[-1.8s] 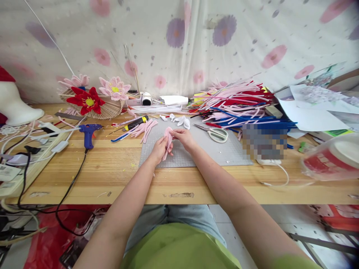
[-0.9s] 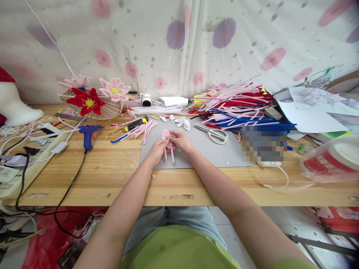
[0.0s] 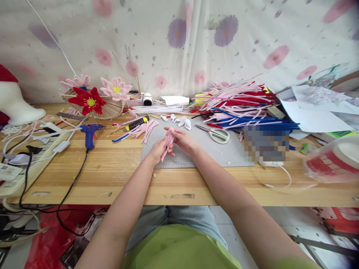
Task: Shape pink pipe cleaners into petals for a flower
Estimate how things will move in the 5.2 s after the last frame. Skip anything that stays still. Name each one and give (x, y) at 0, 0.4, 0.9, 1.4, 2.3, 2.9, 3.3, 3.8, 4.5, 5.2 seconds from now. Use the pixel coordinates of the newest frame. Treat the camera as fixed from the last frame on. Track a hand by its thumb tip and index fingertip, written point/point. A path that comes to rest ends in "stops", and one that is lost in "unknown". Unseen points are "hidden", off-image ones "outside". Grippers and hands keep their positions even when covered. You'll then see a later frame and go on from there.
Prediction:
left hand: (170, 136)/(174, 141) (173, 142)/(176, 143) (174, 141)/(175, 143) (171, 138)/(172, 141) (173, 142)/(178, 144) (175, 143)/(181, 144) (174, 142)/(178, 143) (177, 143)/(178, 145) (172, 142)/(176, 143) (175, 146)/(175, 147)
right hand: (170, 130)/(165, 129) (172, 129)/(168, 126) (176, 125)/(169, 124) (169, 134)/(169, 138) (177, 130)/(171, 130) (177, 129)/(176, 130) (176, 128)/(173, 129) (174, 128)/(173, 130) (170, 133)/(170, 137) (170, 139)/(169, 139)

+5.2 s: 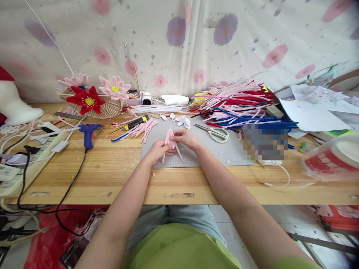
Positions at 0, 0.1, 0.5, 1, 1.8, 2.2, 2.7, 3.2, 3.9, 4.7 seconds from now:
right hand: (170, 139)/(169, 138) (170, 140)/(169, 139) (169, 138)/(169, 137) (170, 141)/(168, 138) (169, 140)/(168, 139) (167, 137)/(167, 139) (167, 137)/(162, 139) (169, 134)/(165, 137) (167, 135)/(164, 137) (178, 126)/(178, 128)

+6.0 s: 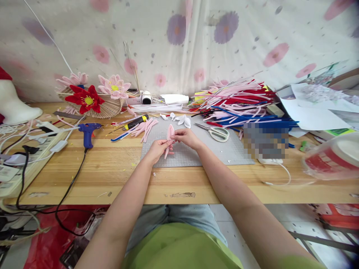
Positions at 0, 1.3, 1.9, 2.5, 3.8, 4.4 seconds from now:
pink pipe cleaner petal: (170, 137) (172, 136) (173, 137) (171, 137) (174, 138) (167, 128)
left hand: (173, 141)/(174, 144) (174, 140)/(173, 144) (176, 138)/(176, 141) (171, 142)/(170, 146) (177, 144)/(178, 145) (171, 131)/(171, 133)
right hand: (171, 138)/(172, 140) (172, 129)/(169, 134) (175, 123)/(171, 129) (177, 125)/(180, 132) (177, 126)/(175, 128) (176, 123)/(174, 124)

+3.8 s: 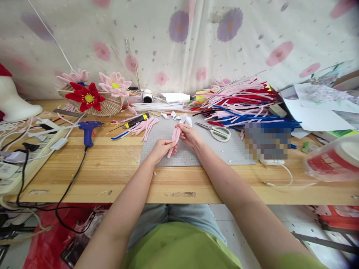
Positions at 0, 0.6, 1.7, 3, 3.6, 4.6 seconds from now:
pink pipe cleaner petal: (175, 137) (168, 127) (163, 129) (175, 130) (175, 130) (169, 126)
left hand: (178, 143)/(178, 144) (172, 130)/(172, 132) (167, 131)/(168, 133) (179, 138)/(179, 139) (177, 135)/(178, 139) (169, 132)/(171, 135)
right hand: (178, 125)/(176, 127) (177, 122)/(175, 123) (171, 136)/(171, 129) (172, 132)/(175, 134) (172, 132)/(172, 134) (173, 134)/(171, 136)

